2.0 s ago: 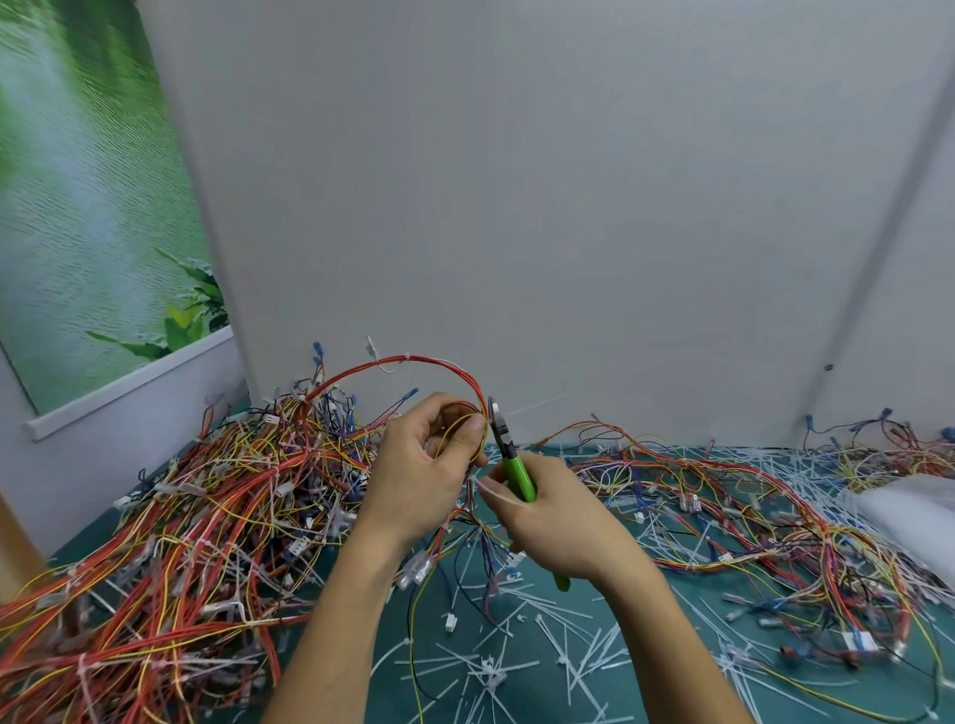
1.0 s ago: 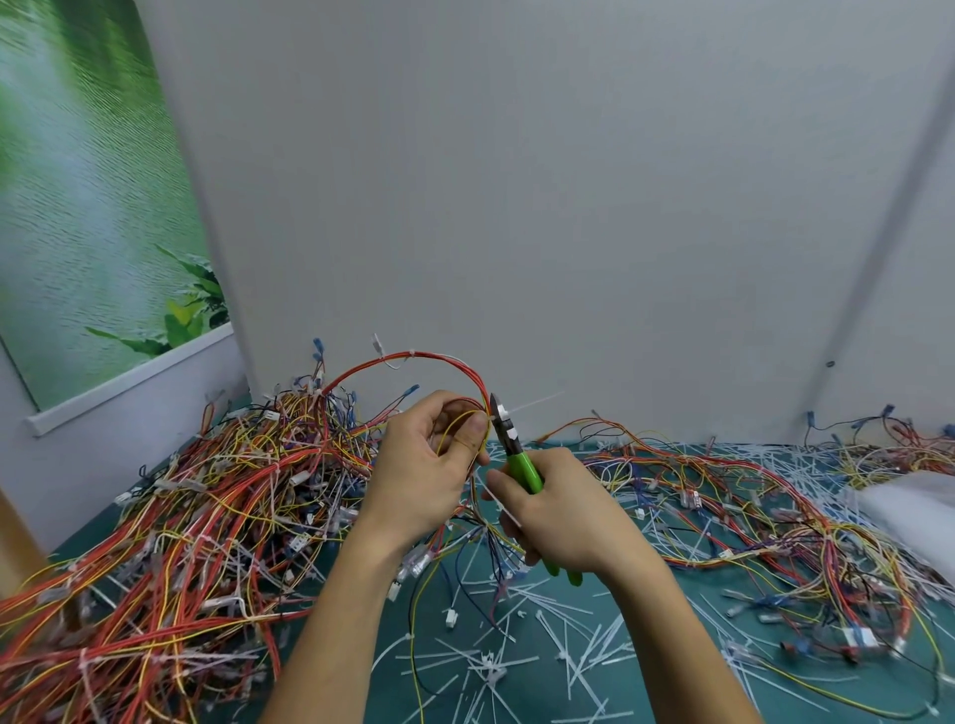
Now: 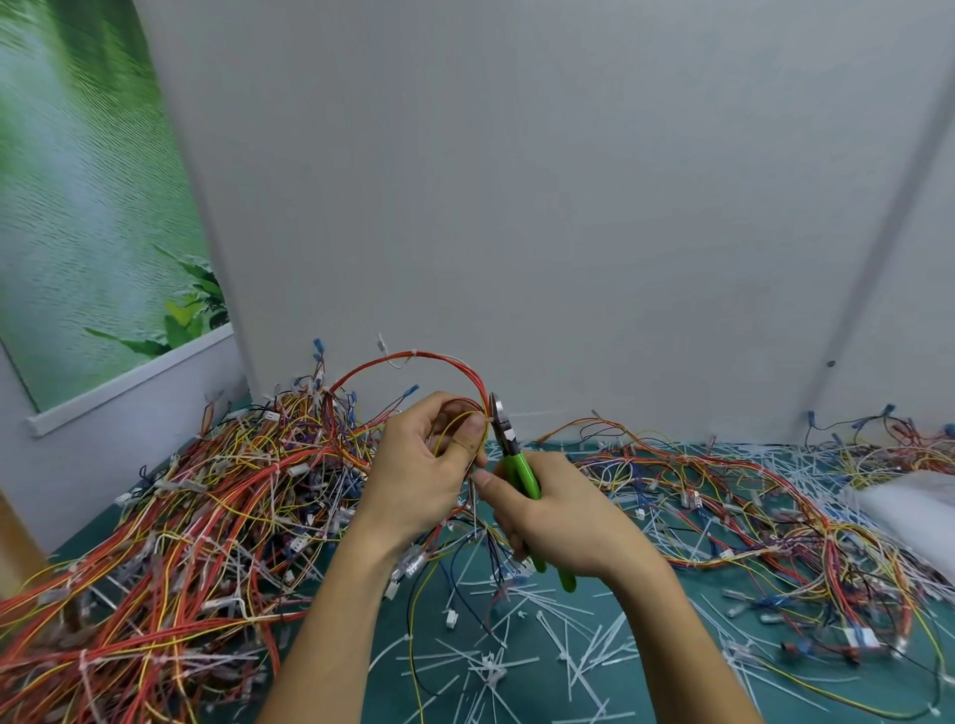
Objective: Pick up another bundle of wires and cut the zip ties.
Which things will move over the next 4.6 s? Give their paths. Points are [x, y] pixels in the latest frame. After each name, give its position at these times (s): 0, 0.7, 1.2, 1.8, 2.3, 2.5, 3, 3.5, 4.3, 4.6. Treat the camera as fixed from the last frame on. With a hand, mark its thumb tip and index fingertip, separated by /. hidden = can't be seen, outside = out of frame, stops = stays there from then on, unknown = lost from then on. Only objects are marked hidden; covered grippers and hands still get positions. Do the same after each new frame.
green-handled cutting pliers: [519, 469] [520, 465] [556, 433] [548, 434] [578, 417] [576, 417] [583, 417] [581, 417] [588, 416] [591, 410]
multicolored wire harness: [476, 415] [475, 413] [480, 423] [481, 424] [506, 421] [503, 418] [511, 418] [507, 417] [517, 423] [508, 418]
white zip tie: [475, 505] [474, 500] [485, 469] [508, 463] [557, 403] [568, 399] [536, 422] [545, 397] [529, 443] [513, 440]
left hand: [483, 414]/[488, 422] [483, 412]/[486, 420] [469, 406]/[478, 413] [465, 400]/[476, 401] [501, 417]/[503, 398] [525, 429]/[517, 431] [519, 420]/[526, 423] [529, 420]/[534, 419] [544, 425]/[547, 430] [533, 421]/[541, 420]
right hand: [474, 470]/[503, 509] [476, 466]/[512, 502] [506, 435]/[510, 456] [502, 465]/[495, 451] [522, 413]/[514, 435] [523, 410]/[519, 425] [521, 406]/[520, 417] [525, 420]/[521, 419] [538, 407]/[542, 418] [542, 399]/[530, 410]

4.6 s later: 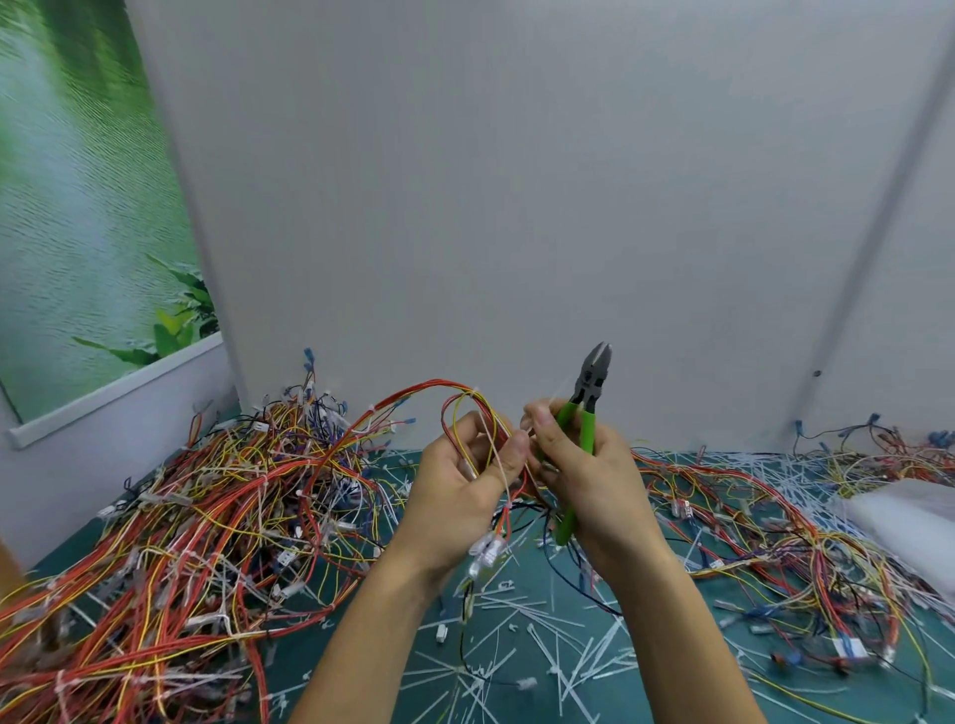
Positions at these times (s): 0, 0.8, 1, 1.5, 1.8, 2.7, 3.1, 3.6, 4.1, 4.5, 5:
green-handled cutting pliers: [580, 422] [574, 430] [585, 426] [614, 422] [604, 448] [534, 483] [534, 481] [531, 485] [519, 484] stops
multicolored wire harness: [498, 430] [501, 428] [507, 428] [510, 431] [481, 428] [476, 430] [478, 430] [483, 432] [475, 430] stops
white zip tie: [503, 452] [498, 462] [522, 440] [546, 434] [517, 413] [529, 418] [531, 420] [535, 421] [530, 426] stops
left hand: [523, 433]/[532, 432] [521, 438]/[526, 441] [517, 435]/[523, 437] [511, 435]/[521, 443] [483, 428]/[486, 427] [482, 432]/[480, 431] [482, 432]/[482, 428] [488, 436]/[486, 434] [475, 432]/[478, 429] stops
right hand: [532, 411]/[520, 422] [521, 425]/[515, 443] [534, 418]/[530, 435] [571, 409]/[563, 429] [562, 440]/[566, 465] [500, 484]/[508, 518] [488, 472]/[502, 518] [497, 494]/[501, 522] [476, 475]/[495, 519] stops

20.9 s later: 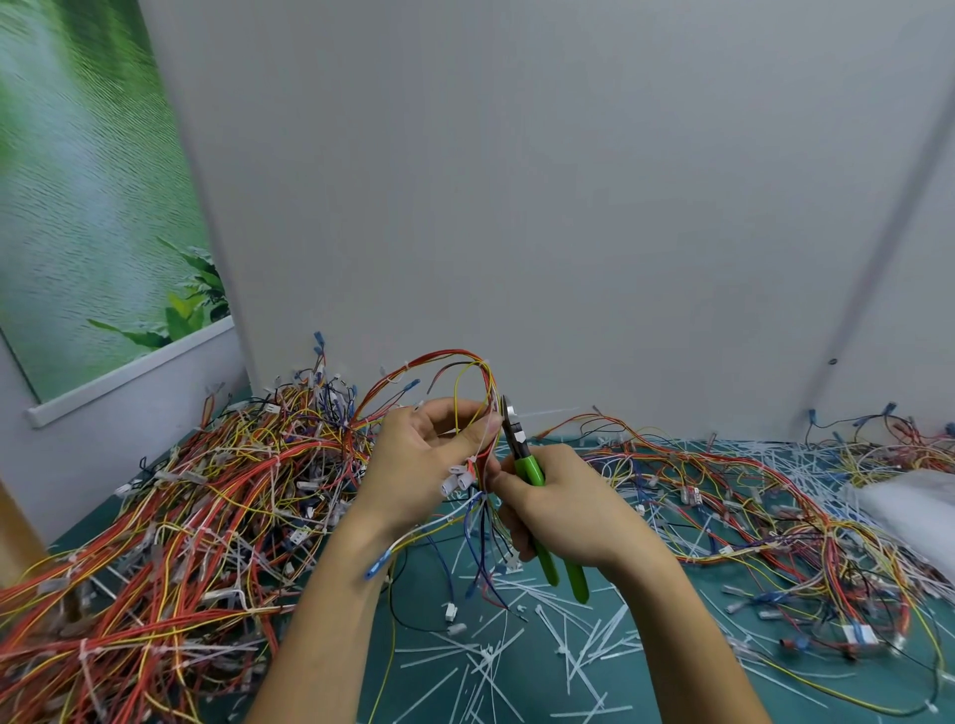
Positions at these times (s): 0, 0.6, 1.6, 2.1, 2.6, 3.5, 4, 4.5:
green-handled cutting pliers: [528, 472] [529, 467] [586, 442] [587, 429] [557, 441] [588, 416] [583, 418] [592, 414]
multicolored wire harness: [491, 413] [489, 410] [480, 403] [485, 441] [494, 481] [538, 465] stops
left hand: [493, 418]/[495, 417] [492, 415]/[494, 410] [486, 406]/[489, 404] [501, 420]/[501, 434] [503, 452]/[529, 452] [527, 444]/[519, 435] [537, 436]/[530, 424] [541, 430]/[535, 422]
right hand: [489, 462]/[515, 506] [488, 455]/[507, 495] [543, 434]/[524, 452] [536, 412]/[543, 446] [498, 438]/[502, 460] [539, 396]/[538, 414] [537, 402]/[534, 419] [546, 398]/[545, 416]

